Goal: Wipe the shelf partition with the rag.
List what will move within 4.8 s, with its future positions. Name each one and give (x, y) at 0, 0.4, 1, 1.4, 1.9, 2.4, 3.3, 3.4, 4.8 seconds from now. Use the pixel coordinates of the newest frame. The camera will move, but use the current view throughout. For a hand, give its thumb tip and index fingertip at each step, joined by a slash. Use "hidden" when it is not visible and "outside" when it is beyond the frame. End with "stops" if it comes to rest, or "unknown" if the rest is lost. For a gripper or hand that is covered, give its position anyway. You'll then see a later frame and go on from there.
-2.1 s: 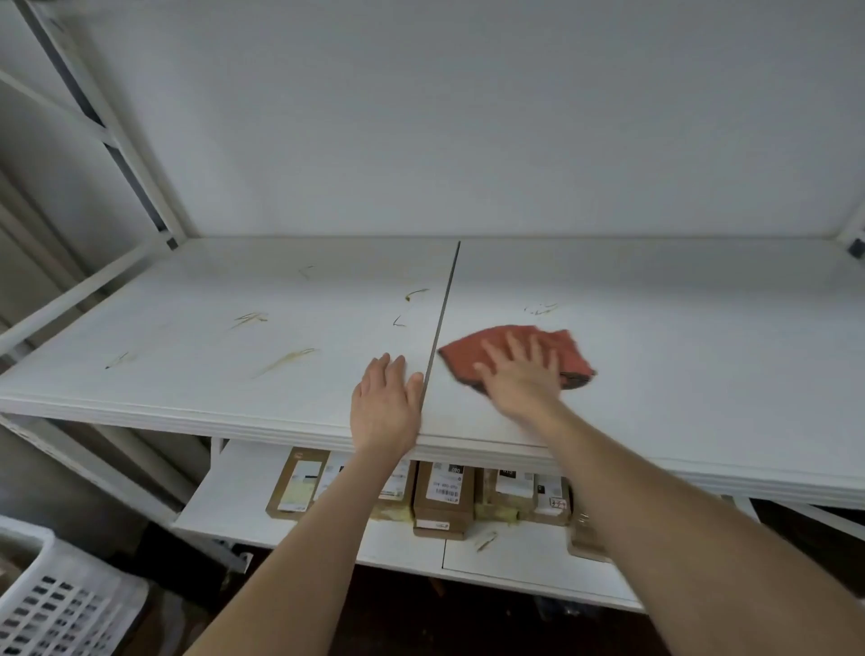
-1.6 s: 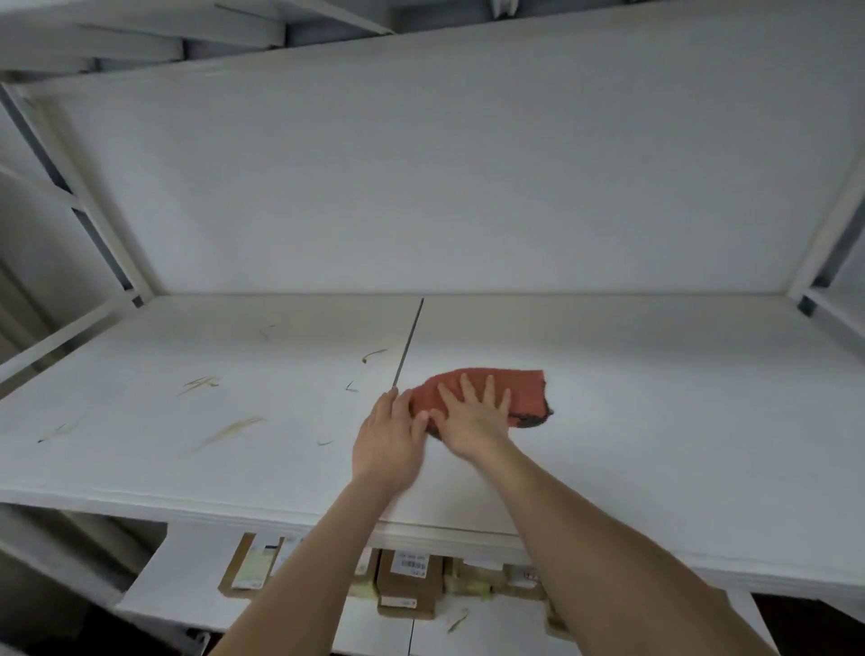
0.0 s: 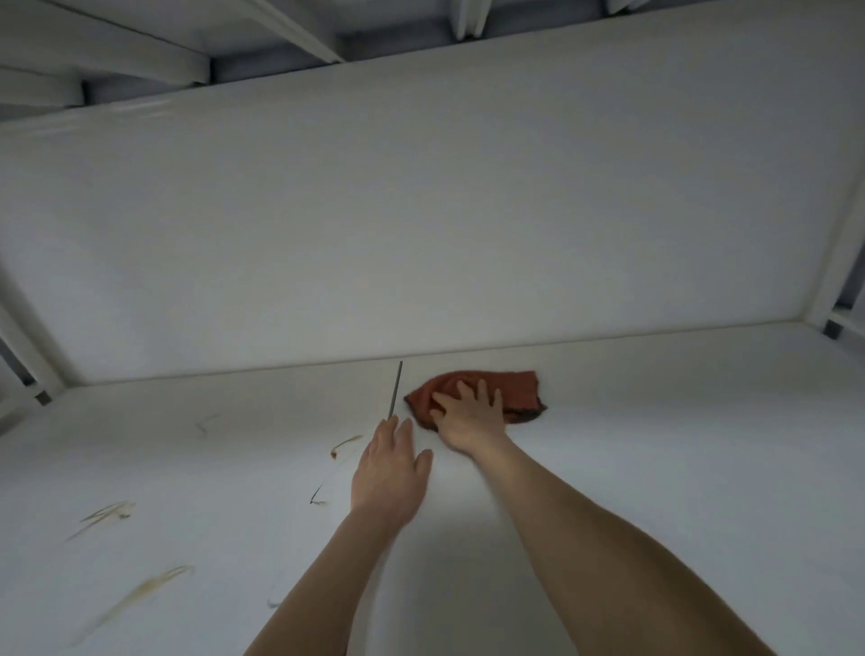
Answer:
red-orange rag: (476, 396) (561, 361) (582, 379) (478, 469) (597, 523) (295, 639) (447, 596) (386, 603) (194, 591)
left hand: (425, 445)/(406, 414) (433, 427)/(416, 401) (429, 433)/(420, 414) (402, 482)/(387, 456) (252, 623)/(243, 580) outside/(160, 620) outside/(143, 617) outside/(143, 617) outside/(34, 628)
right hand: (435, 408)/(435, 395) (518, 357)/(527, 347) (550, 379)/(555, 364) (424, 495)/(425, 463) (521, 527)/(533, 488) outside/(255, 611) (373, 601)/(412, 543) (295, 616)/(341, 553) (113, 604)/(191, 545)

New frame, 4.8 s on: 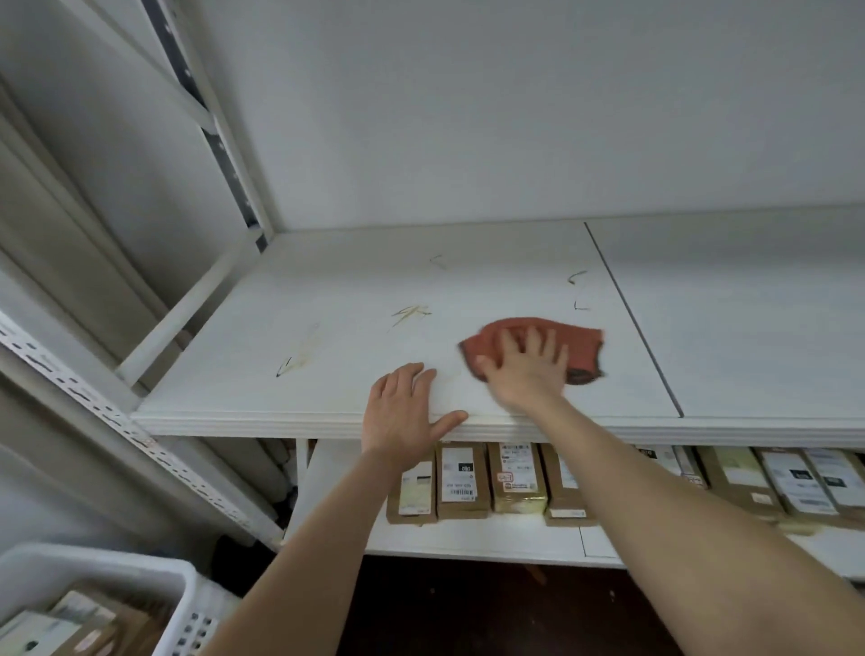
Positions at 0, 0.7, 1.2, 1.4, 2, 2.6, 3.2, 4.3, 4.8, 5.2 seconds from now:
red-orange rag: (532, 349) (495, 345) (609, 314) (547, 301) (531, 272) (557, 275) (551, 248) (598, 255) (606, 309) (549, 356)
left hand: (462, 407)/(429, 364) (463, 404)/(433, 362) (503, 343)/(478, 320) (500, 322)/(479, 304) (514, 312)/(486, 298) (522, 313)/(488, 299) (511, 284)/(489, 259) (496, 288)/(476, 267) (481, 338)/(459, 323) (473, 344)/(455, 328)
right hand: (484, 352)/(509, 327) (453, 352)/(472, 326) (566, 310)/(589, 293) (514, 305)/(522, 286) (501, 277)/(508, 262) (524, 281)/(524, 266) (522, 249)/(524, 237) (562, 256)/(570, 242) (570, 318)/(571, 296) (505, 365)/(514, 334)

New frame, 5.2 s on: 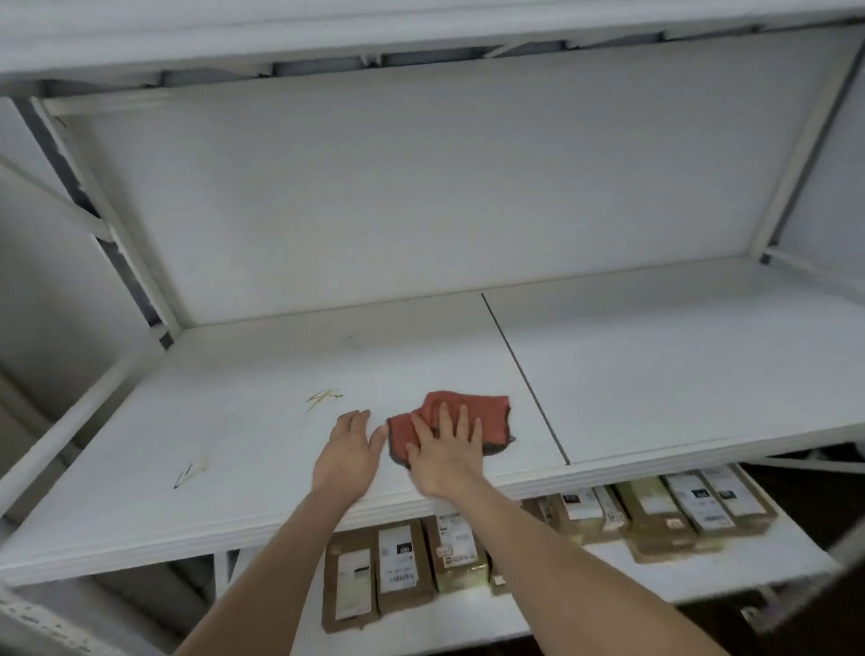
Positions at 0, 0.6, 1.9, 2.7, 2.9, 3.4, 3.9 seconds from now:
red-orange rag: (451, 423) (472, 450) (381, 395) (336, 414) (384, 400) (351, 378) (438, 320)
left hand: (379, 423)/(363, 408) (316, 474)/(306, 449) (261, 458)/(249, 442) (267, 447)/(254, 436) (272, 446)/(256, 435) (293, 390)/(279, 379) (293, 353)/(282, 346)
right hand: (411, 439)/(419, 406) (422, 454)/(444, 423) (335, 408)/(349, 384) (293, 434)/(303, 406) (352, 416)/(354, 393) (313, 393)/(322, 373) (401, 320)/(418, 310)

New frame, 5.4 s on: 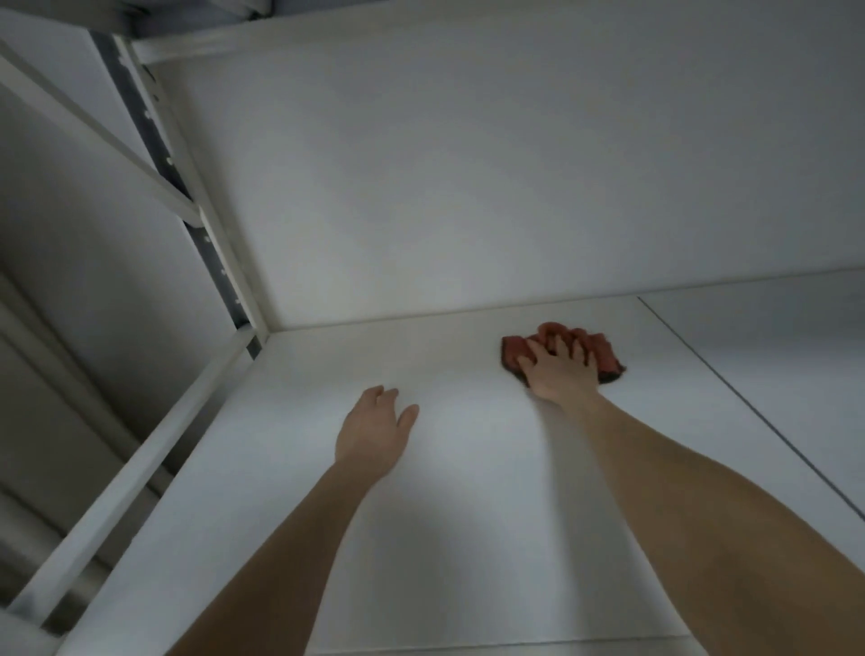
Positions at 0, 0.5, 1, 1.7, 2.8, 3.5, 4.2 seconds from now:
red-orange rag: (562, 353) (527, 488) (643, 556) (419, 598) (179, 567) (219, 489) (249, 416)
left hand: (408, 401)/(390, 385) (453, 482)/(425, 458) (428, 580)/(399, 540) (307, 569)/(295, 528) (106, 566)/(116, 531) (164, 509)/(174, 480) (202, 431)/(201, 419)
right hand: (524, 355)/(534, 337) (470, 523)/(468, 474) (568, 572)/(577, 504) (401, 573)/(416, 567) (111, 630)/(139, 547) (169, 544)/(188, 480) (208, 456)/(216, 418)

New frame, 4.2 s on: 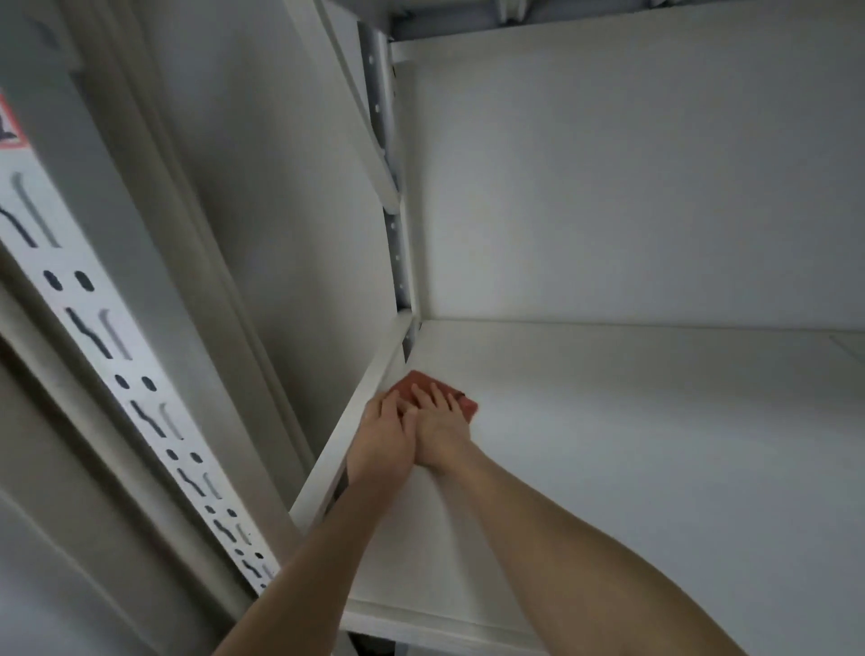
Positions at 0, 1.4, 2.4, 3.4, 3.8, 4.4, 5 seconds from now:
red-orange rag: (430, 398) (538, 342) (622, 525) outside outside outside outside
left hand: (408, 406)/(398, 394) (442, 388)/(421, 372) (428, 550)/(412, 500) (675, 581)/(631, 522) outside/(793, 535) outside outside
right hand: (396, 429)/(397, 395) (517, 344)/(515, 334) (574, 520)/(586, 475) (818, 620)/(788, 557) outside outside outside

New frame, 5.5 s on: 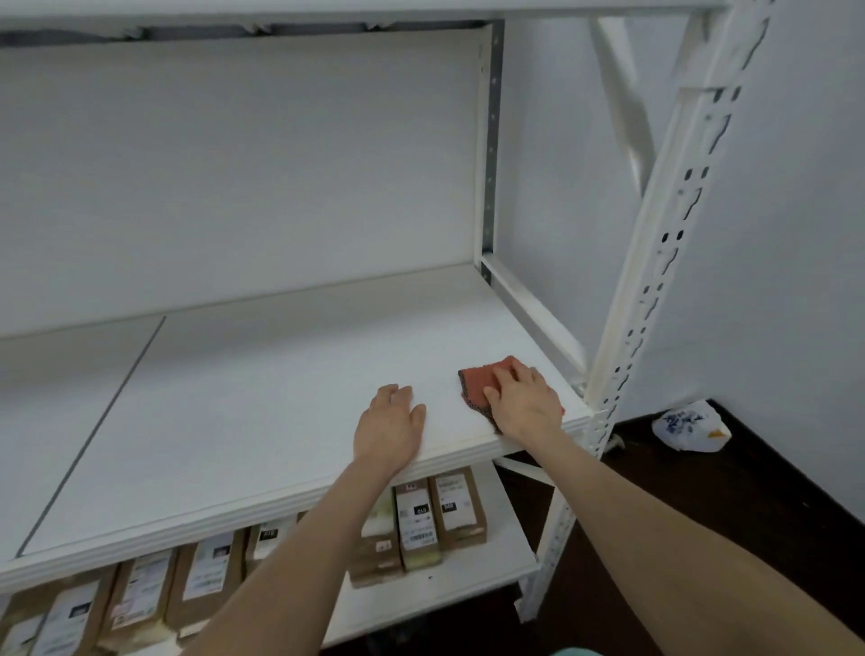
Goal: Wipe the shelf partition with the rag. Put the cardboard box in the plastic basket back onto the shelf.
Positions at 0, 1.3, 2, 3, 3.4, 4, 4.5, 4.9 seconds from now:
red-orange rag: (500, 387) (538, 392) hidden hidden hidden hidden hidden hidden
left hand: (416, 404)/(407, 389) (380, 446)/(362, 433) outside unknown
right hand: (489, 384)/(494, 369) (439, 417)/(443, 393) (6, 646)/(27, 586) outside unknown

